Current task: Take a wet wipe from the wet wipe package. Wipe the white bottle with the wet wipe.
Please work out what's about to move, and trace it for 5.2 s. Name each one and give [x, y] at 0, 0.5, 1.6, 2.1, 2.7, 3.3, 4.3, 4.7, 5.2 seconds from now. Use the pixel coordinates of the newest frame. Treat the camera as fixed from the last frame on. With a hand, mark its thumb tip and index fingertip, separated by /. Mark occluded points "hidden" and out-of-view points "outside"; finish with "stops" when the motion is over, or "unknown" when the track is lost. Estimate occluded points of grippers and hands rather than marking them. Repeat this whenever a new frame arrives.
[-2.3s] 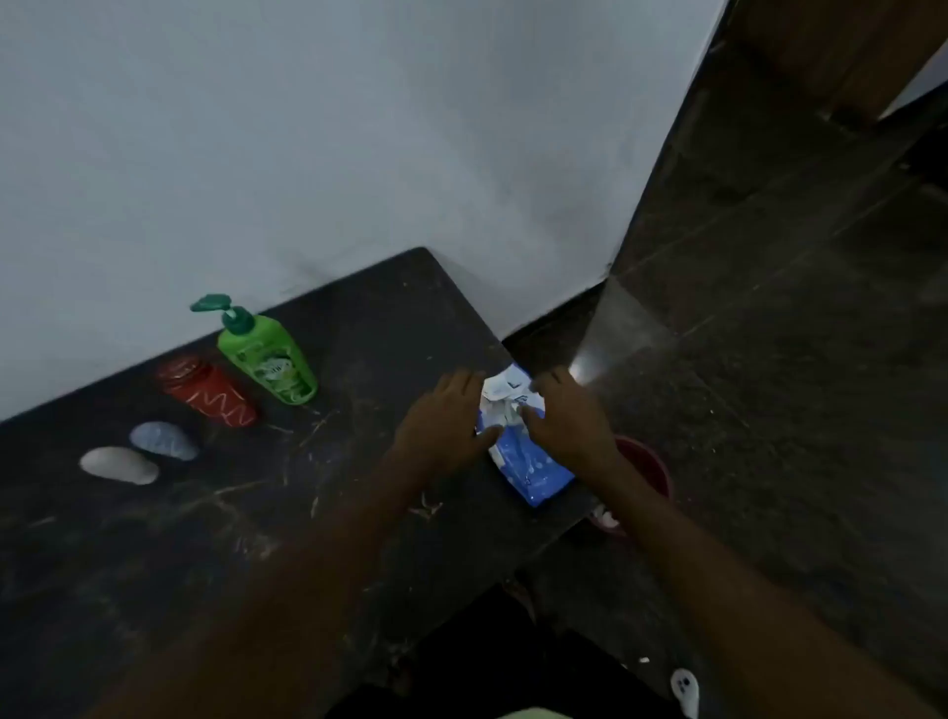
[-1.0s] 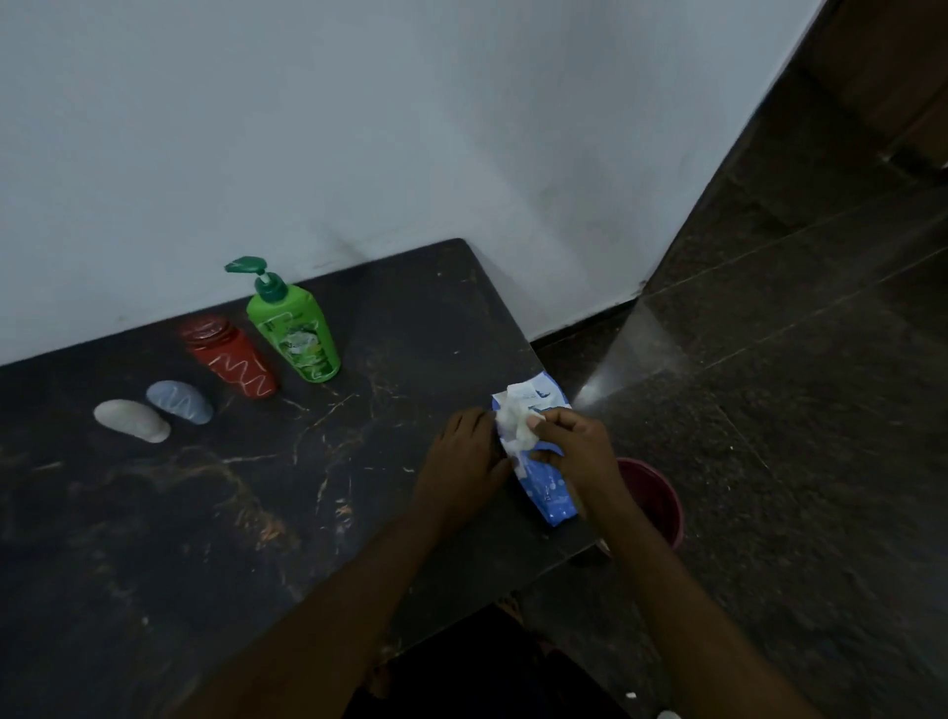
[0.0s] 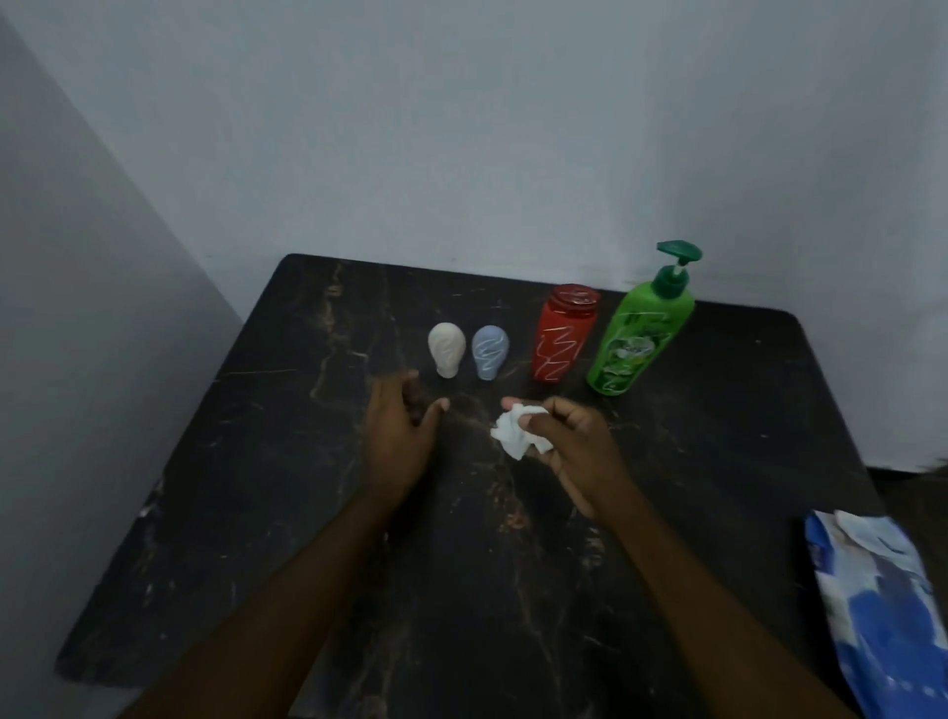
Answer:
white wet wipe: [517, 430] [503, 416] [582, 538] [635, 591] [618, 605] [618, 593] [626, 586] stops
small white bottle: [446, 348] [448, 347] [535, 519] [585, 572] stops
left hand: [444, 402]/[420, 377] [451, 366]/[437, 331] [539, 529]/[529, 480] [590, 576]/[595, 530] [574, 600]/[573, 549] [570, 597]/[563, 553] [569, 599]/[559, 562] stops
right hand: [520, 419]/[514, 416] [497, 404]/[497, 401] [571, 527]/[566, 512] [630, 577]/[618, 573] [613, 582]/[607, 569] [610, 577]/[609, 568] [626, 566]/[624, 554] [628, 563]/[624, 579] [624, 558]/[619, 568]

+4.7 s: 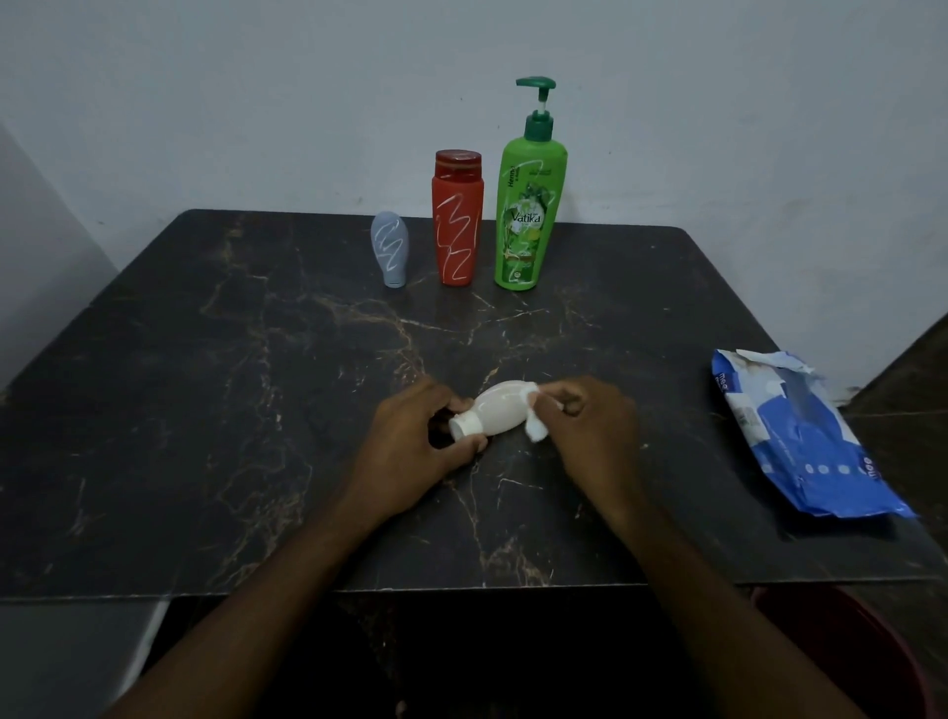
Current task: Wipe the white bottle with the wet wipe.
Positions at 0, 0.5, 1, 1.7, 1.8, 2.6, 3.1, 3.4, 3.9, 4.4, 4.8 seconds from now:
white wet wipe: [535, 420] [532, 416] [526, 425] [545, 407] [522, 415] [538, 414] [541, 415] [547, 411] [560, 406] [522, 416] [541, 411]
left hand: [480, 441]/[467, 407] [479, 443]/[469, 411] [480, 448]/[468, 417] [482, 450]/[473, 422] [482, 448]/[473, 422] [482, 444]/[479, 419] [480, 441]/[478, 427] [478, 442]/[478, 430] [482, 444]/[480, 428] [487, 445]/[486, 425] [465, 397]/[459, 403]
right hand: [536, 394]/[533, 406] [532, 391]/[528, 400] [523, 401]/[520, 399] [553, 383]/[546, 380] [524, 395]/[519, 392] [542, 393]/[539, 393] [543, 395]/[537, 390] [549, 385]/[543, 386] [564, 384]/[554, 390] [528, 392]/[524, 388] [548, 390]/[547, 383]

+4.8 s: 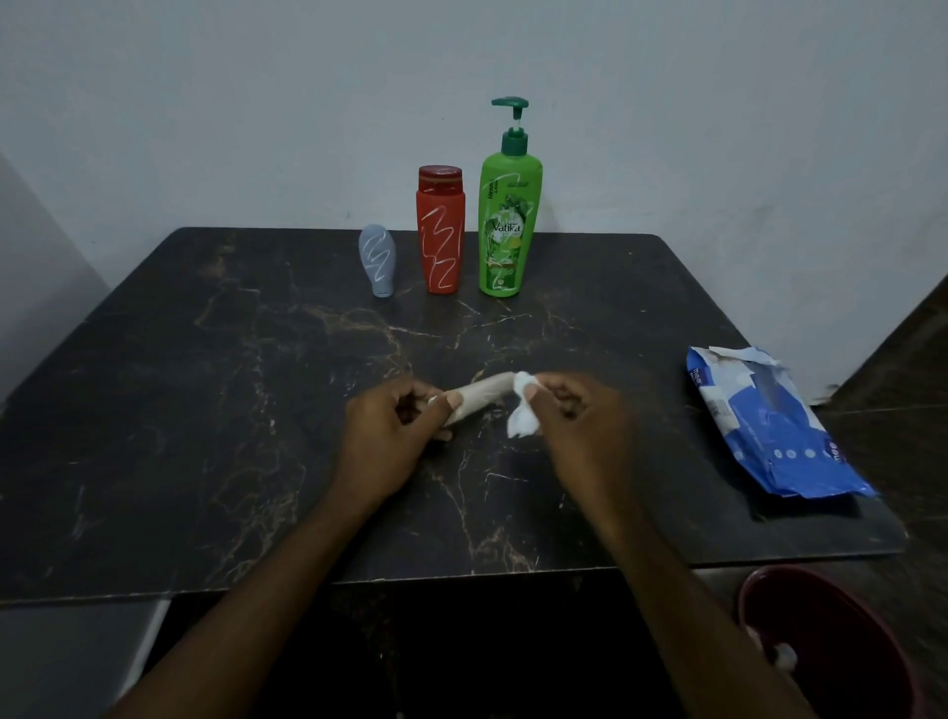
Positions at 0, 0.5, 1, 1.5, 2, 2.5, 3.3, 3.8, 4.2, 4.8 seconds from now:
white wet wipe: [523, 406] [533, 400] [515, 402] [507, 417] [527, 420] [526, 434] [503, 451] [483, 445] [531, 421] [521, 413]
small white bottle: [477, 397] [484, 405] [484, 406] [478, 407] [489, 414] stops
left hand: [451, 396]/[446, 402] [456, 405]/[453, 411] [457, 407]/[453, 408] [461, 414]/[453, 398] [466, 429]/[464, 420] [473, 439]/[470, 405] [475, 444]/[465, 413] stops
right hand: [529, 386]/[528, 379] [539, 380]/[532, 375] [527, 383]/[516, 371] [515, 398]/[505, 387] [536, 401]/[528, 389] [529, 421]/[527, 411] [503, 427]/[499, 418] [495, 425]/[492, 418] [541, 393]/[539, 389] [530, 390]/[519, 380]

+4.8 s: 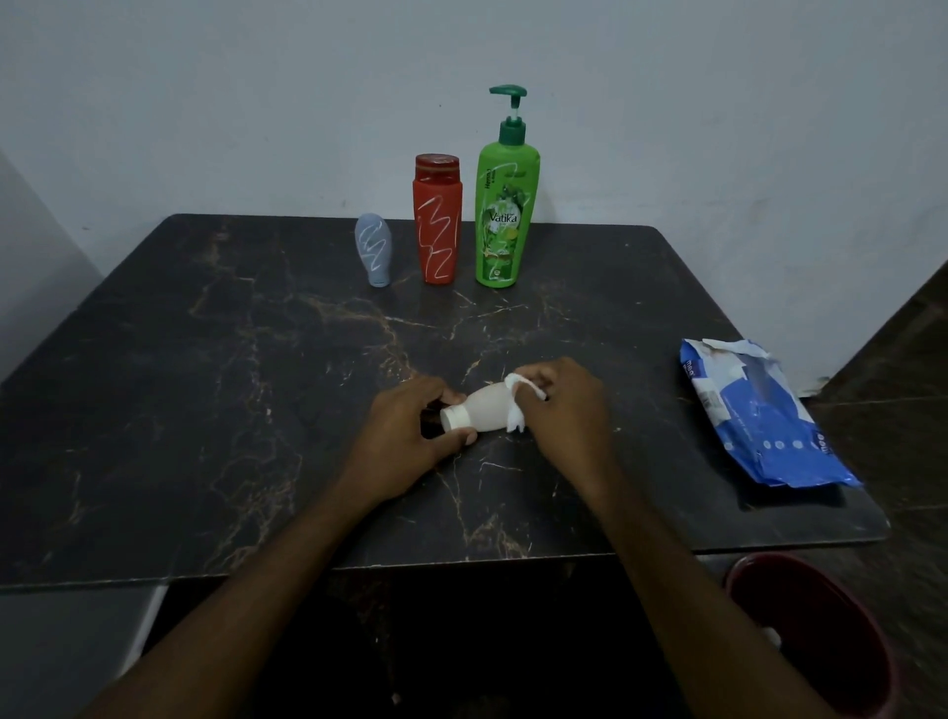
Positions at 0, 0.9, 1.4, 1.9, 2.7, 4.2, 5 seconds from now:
white wet wipe: [515, 403] [510, 374] [504, 376] [540, 408] [540, 420] [523, 403] [516, 401]
small white bottle: [486, 409] [491, 410] [491, 411] [488, 406] [468, 395] [464, 392] [468, 413]
left hand: [470, 437]/[460, 403] [472, 438]/[460, 411] [472, 435]/[462, 411] [460, 416]/[460, 367] [484, 412]/[481, 370] [471, 373]/[473, 389] [478, 406]/[488, 399]
right hand: [525, 381]/[514, 371] [512, 372]/[508, 373] [508, 377]/[495, 373] [538, 390]/[530, 384] [535, 403]/[528, 391] [534, 397]/[527, 390] [519, 390]/[494, 382]

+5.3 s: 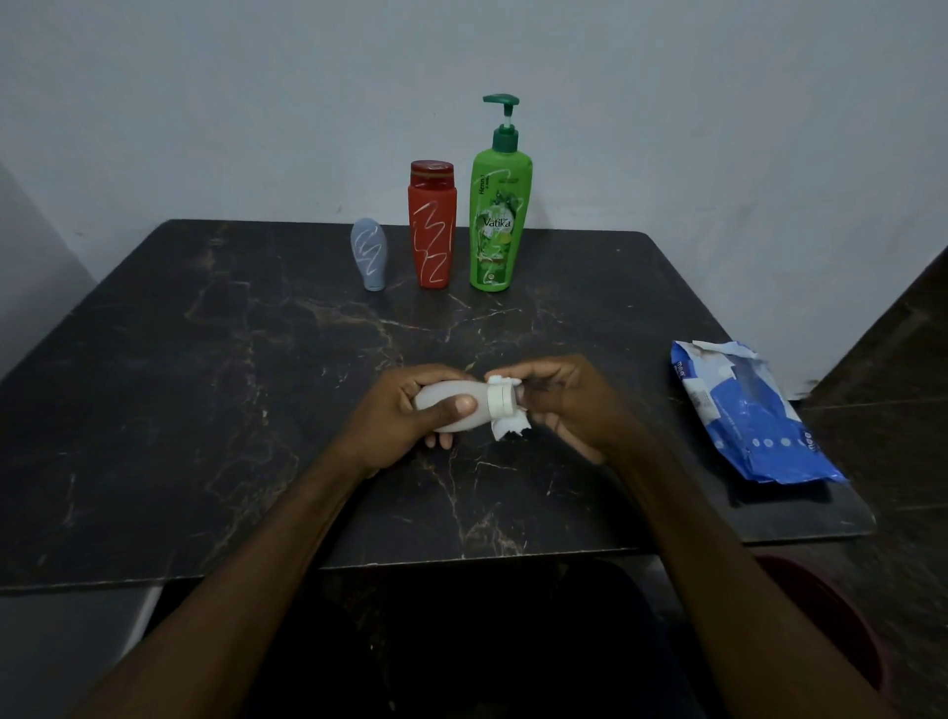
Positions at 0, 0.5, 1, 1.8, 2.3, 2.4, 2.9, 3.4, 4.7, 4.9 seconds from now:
white wet wipe: [510, 418] [507, 422] [514, 407] [523, 401] [523, 414] [519, 398] [521, 411] [523, 419] [438, 384] [399, 371]
small white bottle: [461, 405] [460, 390] [458, 389] [457, 392] [458, 392] [458, 391] [456, 389] [459, 389] [382, 339] [347, 324]
left hand: [470, 398]/[480, 389] [472, 392]/[472, 377] [466, 388]/[470, 375] [465, 391]/[469, 377] [467, 390]/[471, 376] [466, 390]/[470, 376] [465, 387]/[468, 375] [466, 387]/[470, 375] [393, 353]/[374, 324] [357, 338]/[337, 309]
right hand: [513, 393]/[493, 373] [516, 422]/[497, 412] [519, 385]/[515, 366] [521, 381]/[517, 371] [520, 390]/[516, 378] [519, 377]/[515, 367] [519, 389]/[519, 385] [521, 395]/[521, 389] [427, 359]/[424, 353] [386, 348]/[386, 344]

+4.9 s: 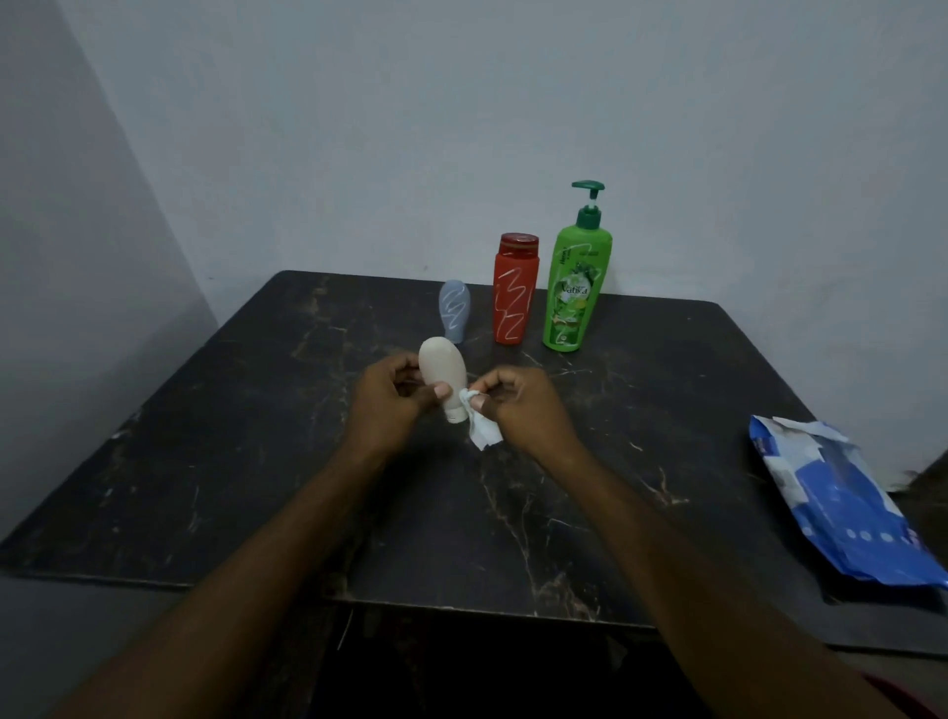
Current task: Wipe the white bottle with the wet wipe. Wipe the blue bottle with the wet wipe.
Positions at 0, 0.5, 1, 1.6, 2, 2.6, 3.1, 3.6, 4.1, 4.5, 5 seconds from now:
white wet wipe: [481, 422] [443, 363] [434, 351] [438, 351] [453, 366] [531, 370] [606, 495] [588, 504] [552, 522] [528, 530] [539, 527]
small white bottle: [443, 377] [407, 320] [405, 307] [406, 306] [410, 313] stops
small blue bottle: [455, 310] [455, 310] [455, 310] [455, 310] [456, 311] [478, 326] [550, 470] stops
left hand: [446, 388]/[430, 361] [405, 332]/[396, 313] [404, 318]/[397, 301] [412, 317]/[393, 275] [450, 289]/[459, 269] [469, 299]/[463, 297] [521, 462]/[520, 446] [526, 476]/[524, 460] stops
right hand: [472, 400]/[472, 397] [443, 343]/[443, 346] [438, 351]/[433, 344] [437, 351]/[435, 344] [452, 358]/[450, 357] [526, 349]/[529, 348] [604, 479]/[604, 462] [587, 483]/[586, 476] [554, 500]/[553, 490] [531, 508]/[526, 500] [546, 499]/[541, 499]

